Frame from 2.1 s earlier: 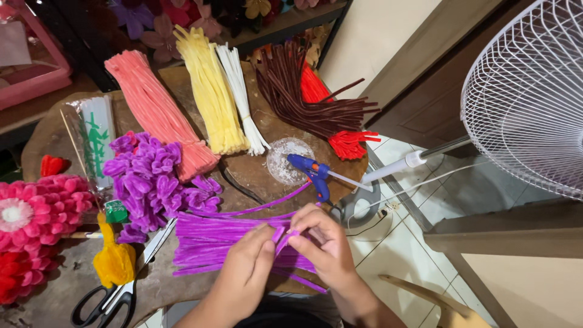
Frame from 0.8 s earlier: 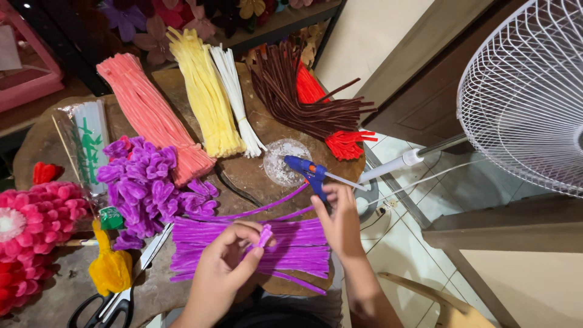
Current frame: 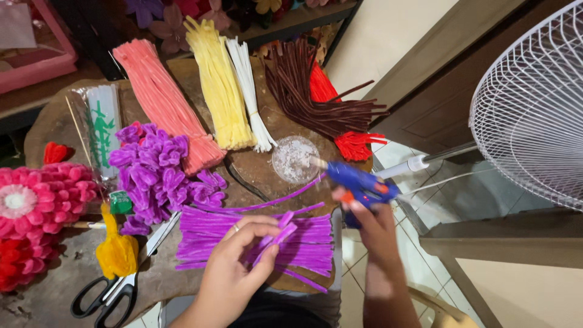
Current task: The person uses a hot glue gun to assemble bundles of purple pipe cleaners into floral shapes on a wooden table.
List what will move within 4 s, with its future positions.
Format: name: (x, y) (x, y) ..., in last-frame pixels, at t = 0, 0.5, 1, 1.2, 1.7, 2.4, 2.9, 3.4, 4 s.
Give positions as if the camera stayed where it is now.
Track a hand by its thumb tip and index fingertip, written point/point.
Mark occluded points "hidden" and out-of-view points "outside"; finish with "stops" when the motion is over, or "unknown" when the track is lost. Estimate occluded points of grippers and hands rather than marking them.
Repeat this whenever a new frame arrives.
blue hot glue gun: (361, 185) (367, 227) (367, 227) (367, 227) (364, 207) (341, 164) (336, 157) (322, 164) (318, 163)
right hand: (350, 203)/(345, 207) (367, 243)/(359, 221) (363, 240)/(360, 226) (363, 241)/(360, 226) (359, 219)/(359, 200) (331, 198)/(330, 175) (329, 190)/(331, 169) (327, 187)/(323, 168) (338, 198)/(339, 191)

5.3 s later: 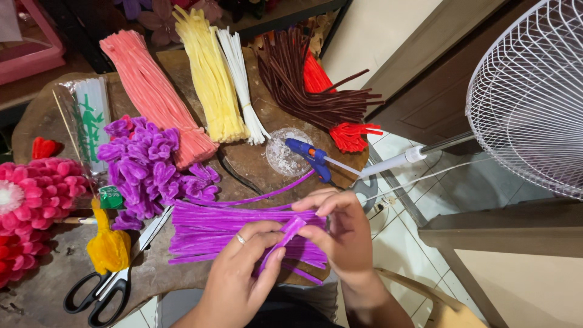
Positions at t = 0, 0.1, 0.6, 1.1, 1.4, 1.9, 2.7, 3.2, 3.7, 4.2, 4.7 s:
purple pipe cleaner: (283, 238) (286, 239) (288, 243) (283, 239) (283, 238) (282, 238) (284, 243) (281, 244) (271, 259) (286, 248) (286, 247)
left hand: (281, 253)/(284, 238) (280, 253)/(286, 241) (282, 254)/(290, 247) (280, 251)/(283, 235) (280, 249)/(280, 235) (282, 252)/(281, 236) (284, 259)/(283, 243) (288, 247)/(289, 233) (292, 245)/(291, 240) (294, 251)/(292, 243) (293, 250)/(291, 243)
right hand: (299, 227)/(320, 214) (305, 225)/(322, 216) (306, 225)/(326, 220) (306, 224)/(324, 217) (302, 225)/(321, 218) (300, 219)/(320, 216) (298, 220)/(316, 205) (297, 225)/(312, 213) (313, 217)/(313, 207) (306, 247)/(298, 236) (300, 241)/(298, 238)

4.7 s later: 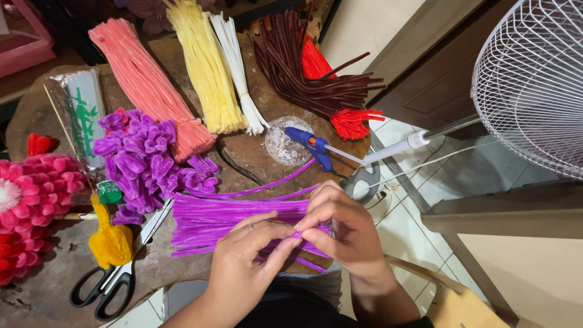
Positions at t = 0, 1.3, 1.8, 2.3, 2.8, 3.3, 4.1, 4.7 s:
purple pipe cleaner: (288, 239) (255, 226) (259, 220) (262, 222) (260, 224) (257, 228) (261, 232) (276, 280)
left hand: (296, 241)/(293, 234) (221, 201)/(221, 192) (222, 205)/(222, 198) (217, 210)/(221, 204) (217, 213)/(222, 206) (219, 215)/(222, 210) (241, 196)/(245, 196) (278, 239)/(281, 236)
right hand: (302, 232)/(300, 229) (268, 260)/(280, 239) (281, 240)/(288, 230) (291, 244)/(306, 240) (287, 243)/(295, 226) (281, 246)/(290, 240) (270, 260)/(267, 259) (297, 304)/(300, 284)

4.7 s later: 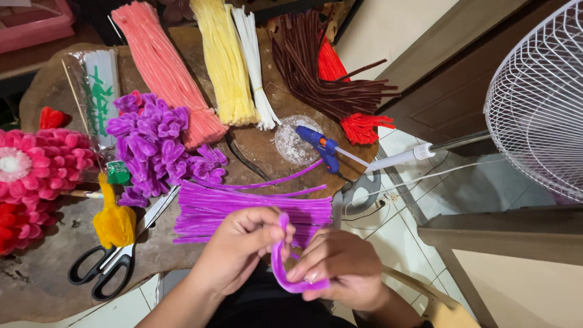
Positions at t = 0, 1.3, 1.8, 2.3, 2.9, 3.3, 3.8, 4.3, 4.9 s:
purple pipe cleaner: (281, 273) (294, 278) (293, 278) (284, 266) (279, 256) (282, 254) (279, 258) (286, 286) (291, 233)
left hand: (285, 233)/(288, 231) (297, 269)/(295, 260) (296, 266)/(291, 255) (288, 250)/(287, 244) (288, 240)/(287, 239) (290, 243)/(288, 242) (289, 245)/(290, 244) (301, 273)/(317, 295) (292, 237)/(289, 259)
right hand: (302, 299)/(306, 279) (302, 278)/(307, 251) (295, 266)/(300, 255) (291, 252)/(295, 242) (295, 241)/(295, 234) (296, 242)/(295, 234) (295, 240)/(294, 237) (318, 261)/(310, 265) (296, 233)/(302, 208)

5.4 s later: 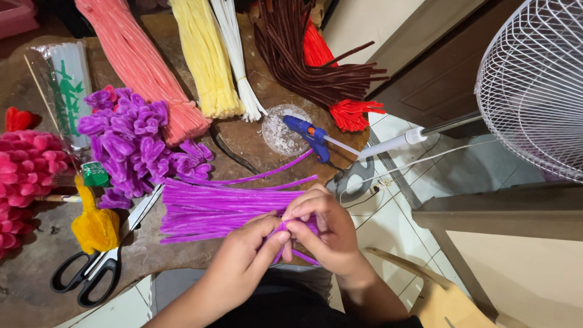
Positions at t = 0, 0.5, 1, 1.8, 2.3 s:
purple pipe cleaner: (279, 233) (283, 226) (265, 235) (257, 209) (253, 210)
left hand: (286, 234)/(287, 255) (283, 229)/(283, 250) (271, 213)/(290, 231) (249, 200)/(267, 202) (241, 200)/(261, 204)
right hand: (290, 222)/(296, 216) (283, 226)/(294, 203) (295, 192)/(290, 180) (261, 226)/(274, 220) (261, 228)/(270, 207)

